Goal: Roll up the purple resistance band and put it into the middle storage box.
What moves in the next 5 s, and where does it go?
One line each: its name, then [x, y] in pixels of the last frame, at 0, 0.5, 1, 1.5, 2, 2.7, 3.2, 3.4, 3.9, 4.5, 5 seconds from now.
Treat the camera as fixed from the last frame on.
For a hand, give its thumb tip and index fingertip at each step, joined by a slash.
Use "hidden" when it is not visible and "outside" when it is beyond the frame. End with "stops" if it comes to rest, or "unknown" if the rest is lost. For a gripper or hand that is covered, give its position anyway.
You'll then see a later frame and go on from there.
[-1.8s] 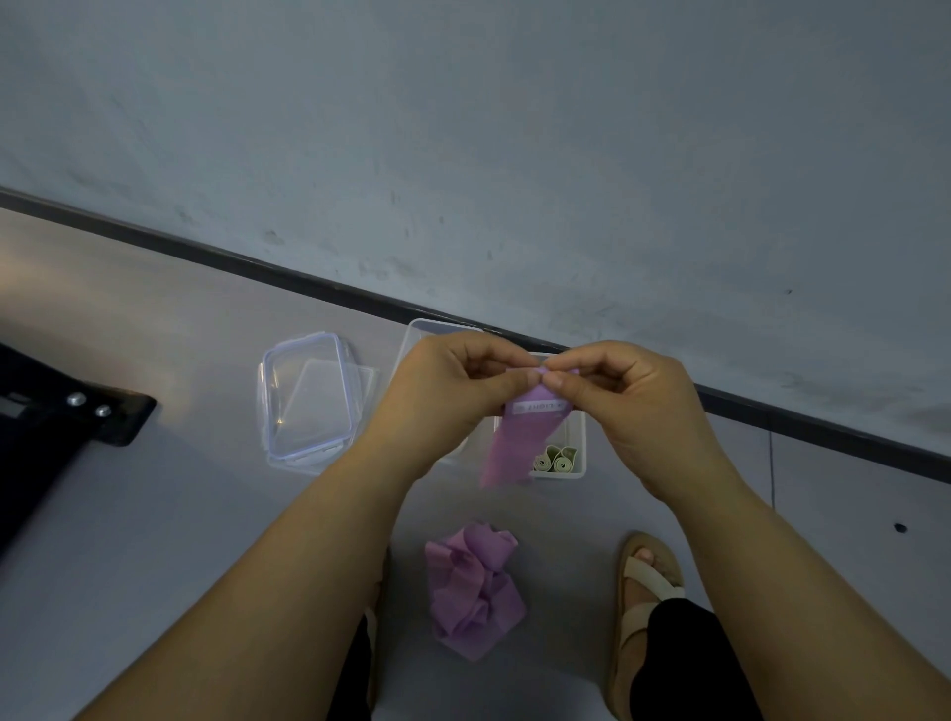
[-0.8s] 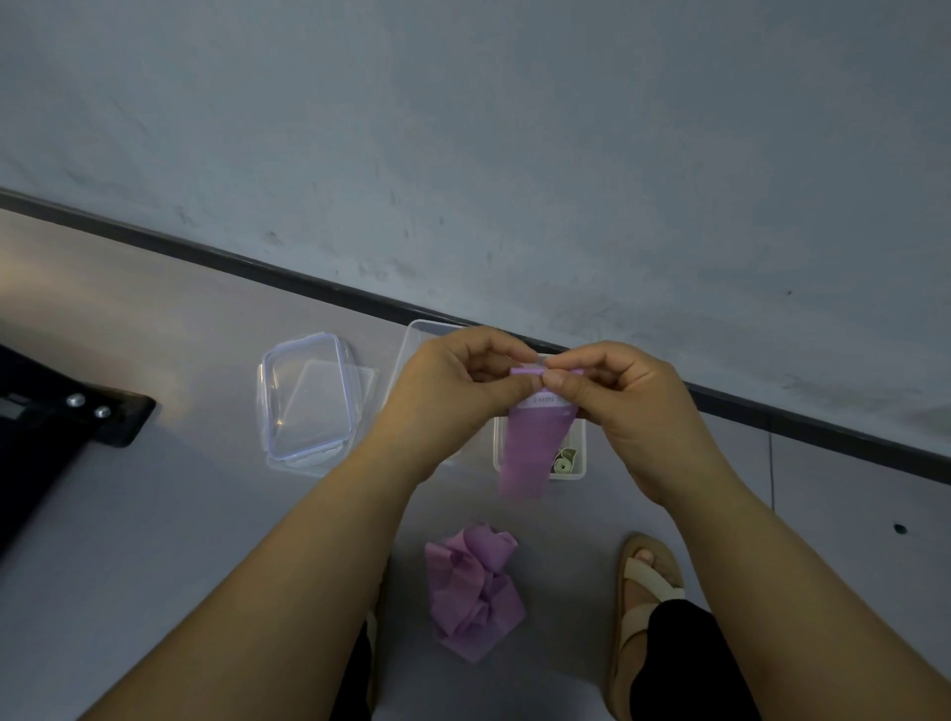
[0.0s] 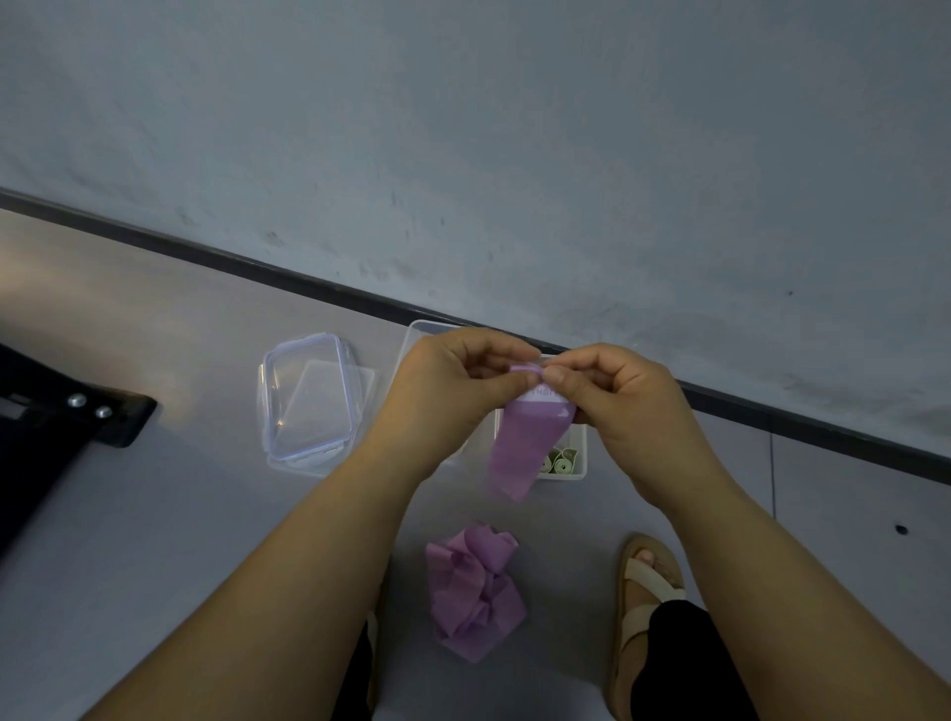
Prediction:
purple resistance band: [532, 421] [529, 413] [534, 416] [527, 414] [535, 413] [532, 413] [511, 413] [511, 458] [517, 474] [514, 459] [511, 456]
left hand: [538, 377]/[544, 356] [533, 375]/[544, 358] [536, 378]/[543, 352] [533, 374]/[539, 358] [537, 367]/[543, 357] [529, 373]/[532, 350] [529, 381]/[534, 376] [519, 420]/[540, 422] [542, 460]/[557, 457] [549, 436]/[552, 439] [535, 422]/[546, 443]
right hand: [545, 368]/[541, 366] [545, 377]/[546, 358] [548, 369]/[545, 357] [543, 374]/[543, 355] [551, 368]/[552, 354] [548, 367]/[541, 359] [552, 417]/[532, 368] [523, 490]/[492, 382] [542, 519]/[509, 424] [529, 499]/[503, 386] [527, 487]/[504, 380]

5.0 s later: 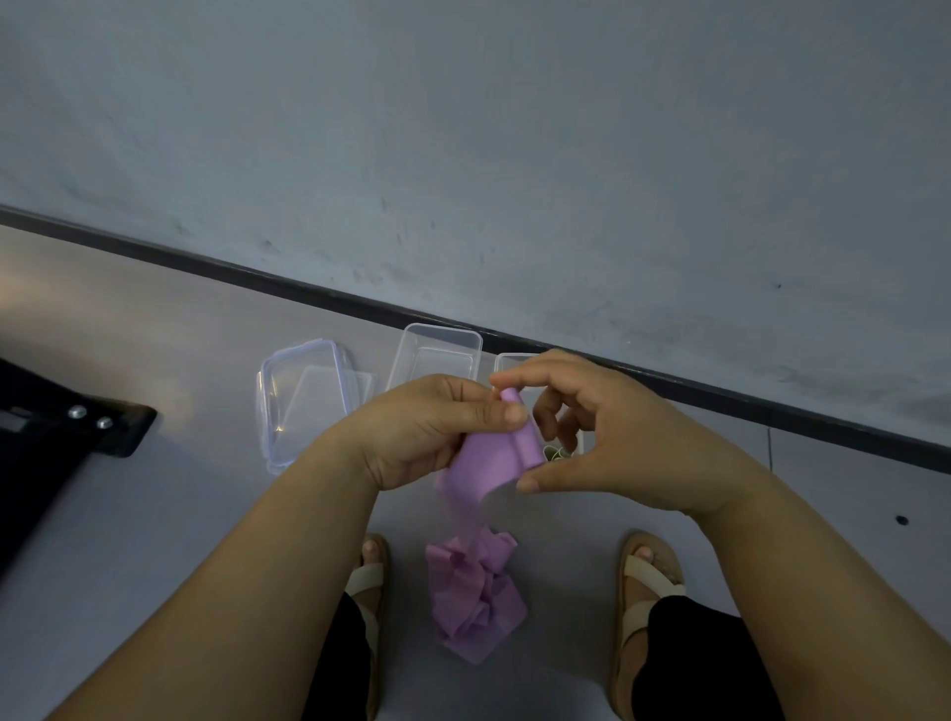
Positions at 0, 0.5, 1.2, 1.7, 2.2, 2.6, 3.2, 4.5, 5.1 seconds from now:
purple resistance band: [493, 453] [492, 454] [491, 450] [487, 429] [503, 394] [520, 399] [508, 401] [515, 405] [491, 433]
left hand: [517, 420]/[528, 440] [516, 417]/[529, 433] [521, 412]/[527, 437] [510, 383]/[527, 402] [504, 356]/[521, 348] [515, 365]/[521, 343] [509, 362]/[519, 342] [509, 368]/[515, 337] [501, 408]/[520, 413]
right hand: [509, 484]/[484, 379] [508, 487]/[490, 391] [511, 481]/[486, 382] [515, 445]/[499, 345] [539, 344]/[512, 349] [540, 339]/[535, 345] [535, 347]/[534, 344] [533, 354]/[530, 351] [502, 478]/[481, 353]

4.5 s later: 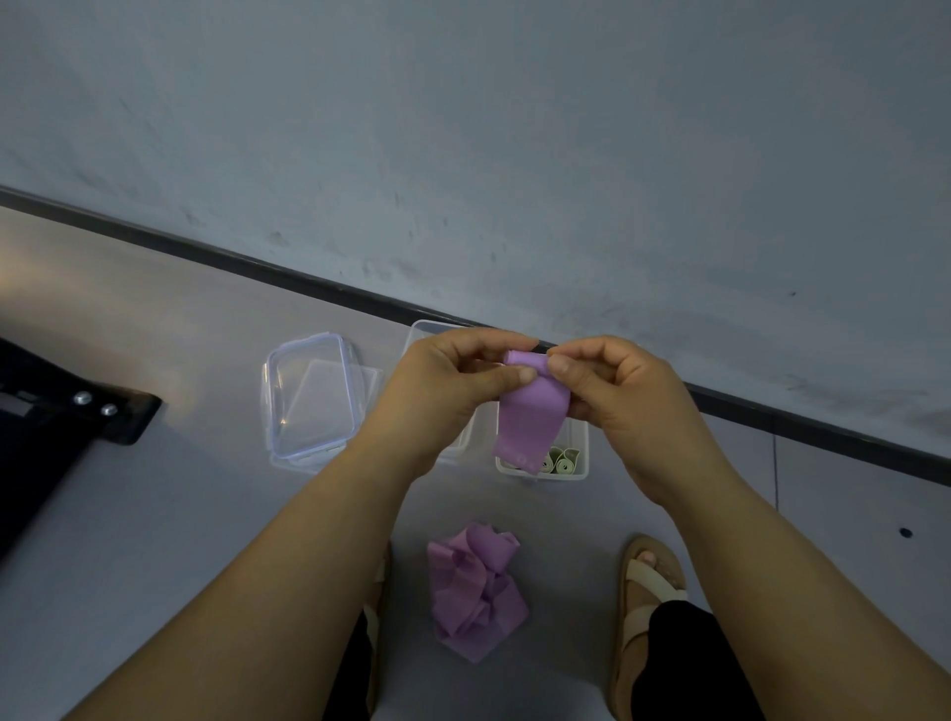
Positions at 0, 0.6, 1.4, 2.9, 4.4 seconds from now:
purple resistance band: [532, 404] [509, 432] [517, 451] [518, 395] [534, 393]
left hand: [526, 368]/[534, 337] [519, 408]/[538, 413] [524, 438]/[548, 438] [523, 353]/[549, 355] [528, 364]/[538, 342]
right hand: [552, 354]/[549, 351] [521, 478]/[502, 351] [542, 486]/[508, 395] [565, 341]/[528, 360] [550, 355]/[552, 340]

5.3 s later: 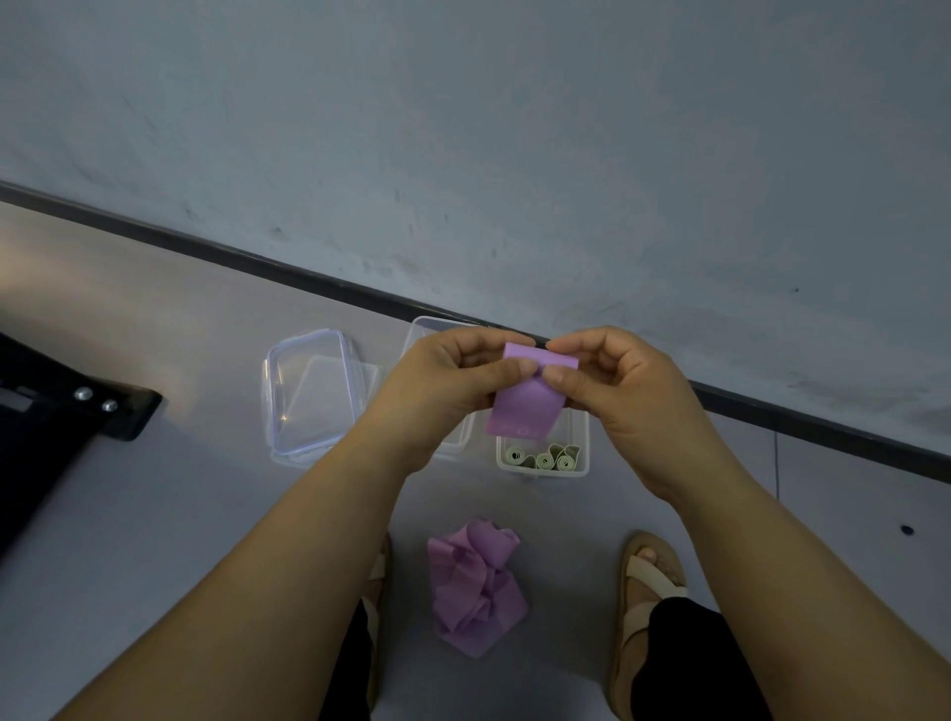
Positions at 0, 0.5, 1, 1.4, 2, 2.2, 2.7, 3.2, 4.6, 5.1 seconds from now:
purple resistance band: [530, 388] [531, 389] [504, 418] [513, 456] [510, 461] [508, 461] [508, 409] [539, 386] stops
left hand: [528, 364]/[535, 346] [529, 368]/[534, 336] [527, 399]/[531, 390] [544, 452]/[553, 444] [540, 433]/[542, 442] [530, 434]/[538, 445] [525, 383]/[531, 378] [528, 374]/[536, 346] [529, 357]/[538, 348] [530, 373]/[535, 340]
right hand: [546, 363]/[551, 343] [553, 354]/[552, 343] [513, 455]/[506, 353] [521, 501]/[497, 406] [527, 501]/[504, 405] [528, 499]/[501, 401] [543, 402]/[524, 351] [562, 340]/[547, 343] [551, 354]/[550, 338] [554, 351]/[547, 347]

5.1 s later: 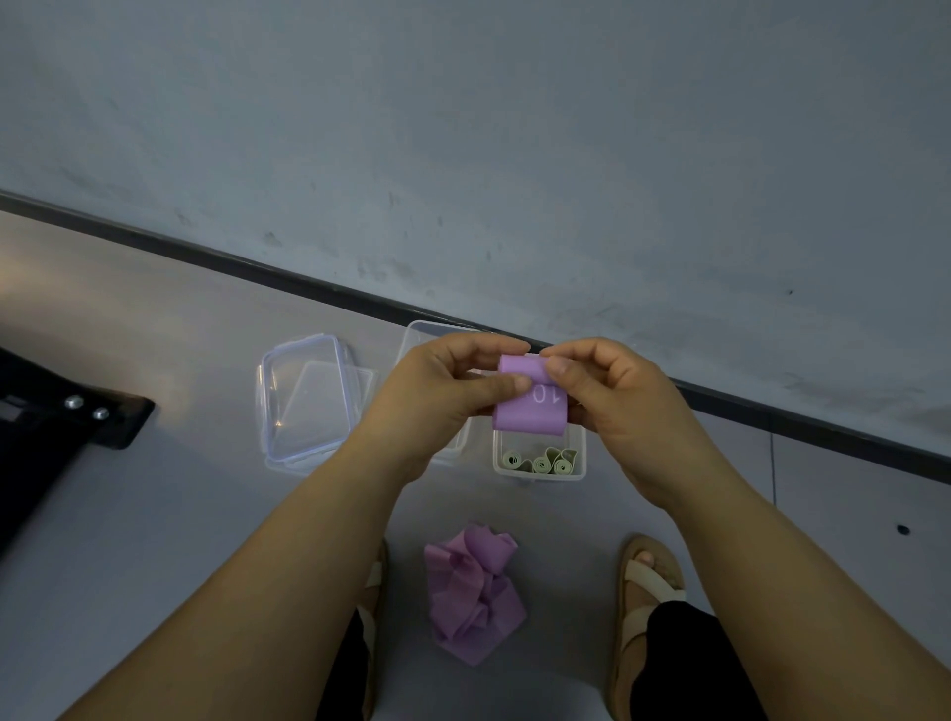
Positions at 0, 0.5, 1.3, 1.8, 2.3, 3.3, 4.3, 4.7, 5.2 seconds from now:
purple resistance band: [532, 391] [531, 386] [530, 377] [520, 365] [522, 370] [528, 398] [532, 412] [529, 409] [422, 446]
left hand: [525, 379]/[530, 345] [524, 372]/[531, 351] [519, 371]/[524, 354] [509, 353]/[512, 338] [520, 364]/[529, 359] [531, 396]/[537, 386] [537, 426]/[534, 398] [523, 410]/[534, 398] [415, 447]/[433, 436]
right hand: [549, 356]/[542, 353] [548, 357]/[546, 346] [540, 367]/[542, 349] [525, 381]/[535, 357] [499, 410]/[537, 357] [497, 434]/[511, 353] [532, 399]/[531, 378] [534, 396]/[537, 373] [430, 442]/[433, 416]

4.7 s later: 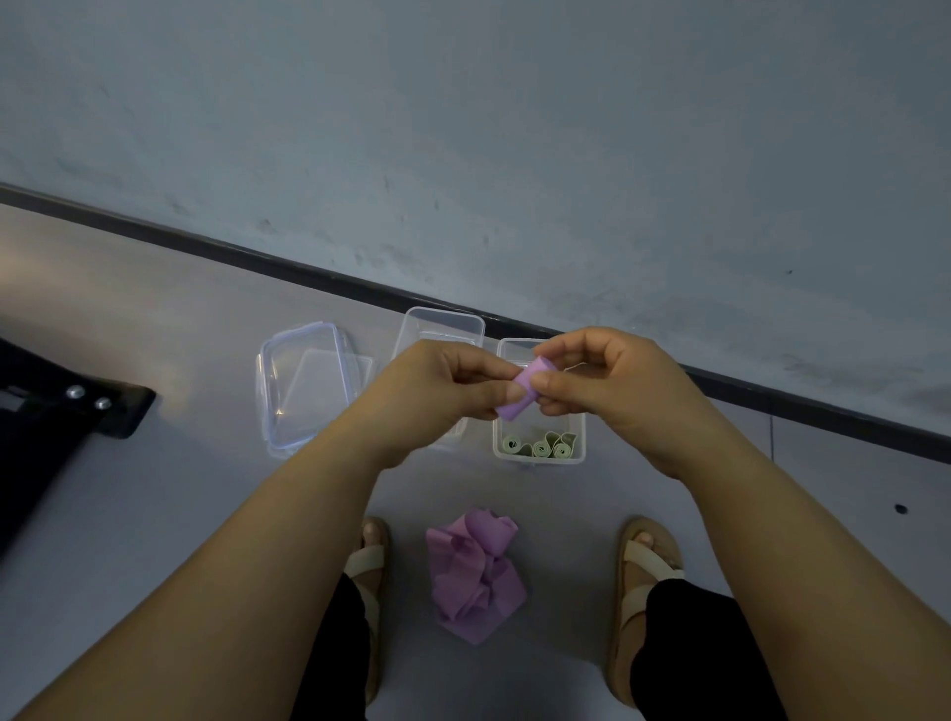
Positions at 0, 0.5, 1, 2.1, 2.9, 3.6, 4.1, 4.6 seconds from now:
purple resistance band: [525, 388] [418, 427] [418, 386] [401, 414] [394, 419] stops
left hand: [519, 389]/[530, 378] [412, 428]/[430, 417] [371, 390]/[372, 394] [373, 410]/[376, 409] [374, 407]/[378, 408] [374, 407]/[377, 407] [369, 412]/[373, 413] [456, 527]/[449, 514]
right hand: [529, 374]/[532, 352] [426, 422]/[429, 397] [421, 387]/[430, 381] [398, 417]/[400, 413] [392, 416]/[393, 415] [390, 417]/[392, 411] [388, 413]/[392, 409] [460, 520]/[469, 505]

